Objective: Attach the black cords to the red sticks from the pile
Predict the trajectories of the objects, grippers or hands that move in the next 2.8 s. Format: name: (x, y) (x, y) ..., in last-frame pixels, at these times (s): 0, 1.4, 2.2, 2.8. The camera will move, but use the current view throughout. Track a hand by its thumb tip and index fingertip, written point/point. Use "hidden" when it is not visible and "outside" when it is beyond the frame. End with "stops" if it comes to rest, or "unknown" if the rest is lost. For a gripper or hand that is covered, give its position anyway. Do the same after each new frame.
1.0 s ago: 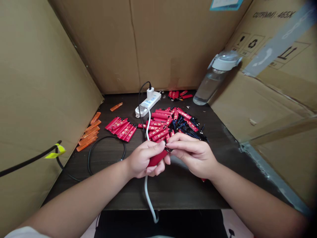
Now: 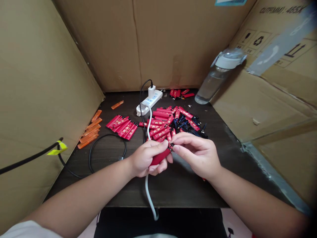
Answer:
red stick: (160, 157) (161, 154) (161, 151) (157, 150)
left hand: (167, 139)/(171, 161) (167, 138)/(168, 155) (167, 135)/(167, 150) (160, 133)/(166, 151)
right hand: (175, 148)/(173, 145) (170, 151)/(166, 151) (169, 147)/(166, 150) (173, 149)/(168, 140)

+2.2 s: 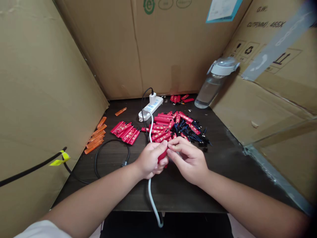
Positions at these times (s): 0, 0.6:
left hand: (168, 140)/(168, 154) (161, 137)/(167, 155)
right hand: (170, 151)/(167, 154) (173, 153)/(168, 144)

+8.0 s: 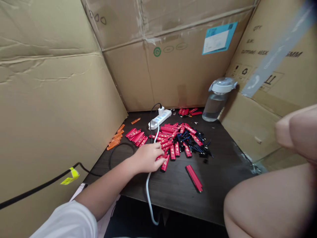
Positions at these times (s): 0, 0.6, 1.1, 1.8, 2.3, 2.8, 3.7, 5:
red stick: (194, 178) (194, 178) (194, 177) (187, 172) (171, 158) (171, 164) (169, 157) (170, 159)
black cord: hidden hidden hidden hidden hidden hidden (189, 140) (177, 156)
left hand: (163, 155)/(162, 155) (165, 159)/(161, 157) (165, 160)/(164, 154) (185, 176)/(193, 169) (178, 162)/(174, 166) (179, 167)/(175, 168) (176, 161)/(174, 156) (173, 159)/(175, 159)

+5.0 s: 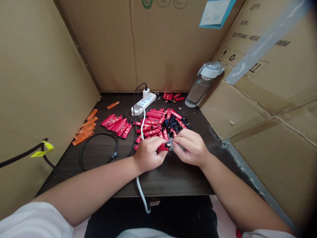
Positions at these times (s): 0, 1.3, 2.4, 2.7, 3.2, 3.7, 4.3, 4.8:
left hand: (165, 147)/(168, 146) (165, 147)/(169, 145) (168, 150)/(172, 144) (170, 150)/(171, 142) (174, 154)/(173, 154) (175, 152)/(173, 156) (175, 150)/(172, 146) (173, 148)/(171, 143)
right hand: (174, 144)/(173, 144) (170, 146)/(166, 141) (178, 146)/(177, 145) (177, 146)/(177, 146) (174, 150)/(178, 150) (176, 146)/(176, 148) (175, 145)/(175, 148) (175, 144)/(171, 144)

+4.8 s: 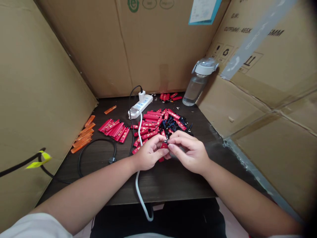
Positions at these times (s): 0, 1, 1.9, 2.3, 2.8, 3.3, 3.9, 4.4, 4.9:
red stick: (163, 146) (163, 146) (163, 147) (163, 147) (161, 144) (158, 140) stops
black cord: (166, 141) (165, 143) (166, 144) (166, 143) (172, 132) hidden hidden hidden hidden
black cord: hidden hidden hidden hidden hidden hidden hidden (180, 130) (170, 134)
left hand: (170, 151)/(168, 146) (169, 149)/(167, 146) (169, 150)/(168, 147) (168, 149)/(168, 146) (168, 147)/(167, 143) (163, 141)/(164, 143) stops
right hand: (171, 146)/(167, 147) (171, 149)/(166, 148) (170, 146)/(168, 148) (170, 145)/(169, 149) (178, 134)/(176, 138) (185, 133)/(183, 134) (180, 137)/(178, 138) (181, 129)/(180, 128) (176, 137)/(173, 133)

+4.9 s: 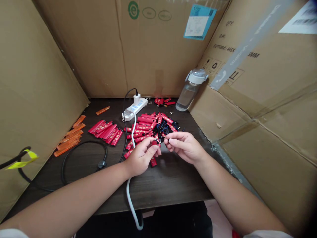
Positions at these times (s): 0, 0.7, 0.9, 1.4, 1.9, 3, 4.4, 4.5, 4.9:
red stick: (153, 144) (155, 146) (156, 145) (155, 147) (150, 147) (146, 149) (149, 159) stops
black cord: (164, 138) (160, 141) (161, 141) (160, 142) (178, 130) hidden hidden hidden hidden
left hand: (158, 145)/(160, 148) (160, 148)/(161, 147) (160, 148)/(162, 147) (160, 149)/(162, 147) (159, 149)/(158, 150) (157, 148)/(147, 159) (160, 158)/(153, 168) unknown
right hand: (170, 141)/(167, 136) (162, 145)/(163, 141) (163, 143)/(163, 141) (162, 145)/(161, 144) (182, 128)/(180, 126) (187, 136)/(185, 137) (178, 131)/(172, 131) (176, 132)/(171, 131) (171, 132)/(169, 133)

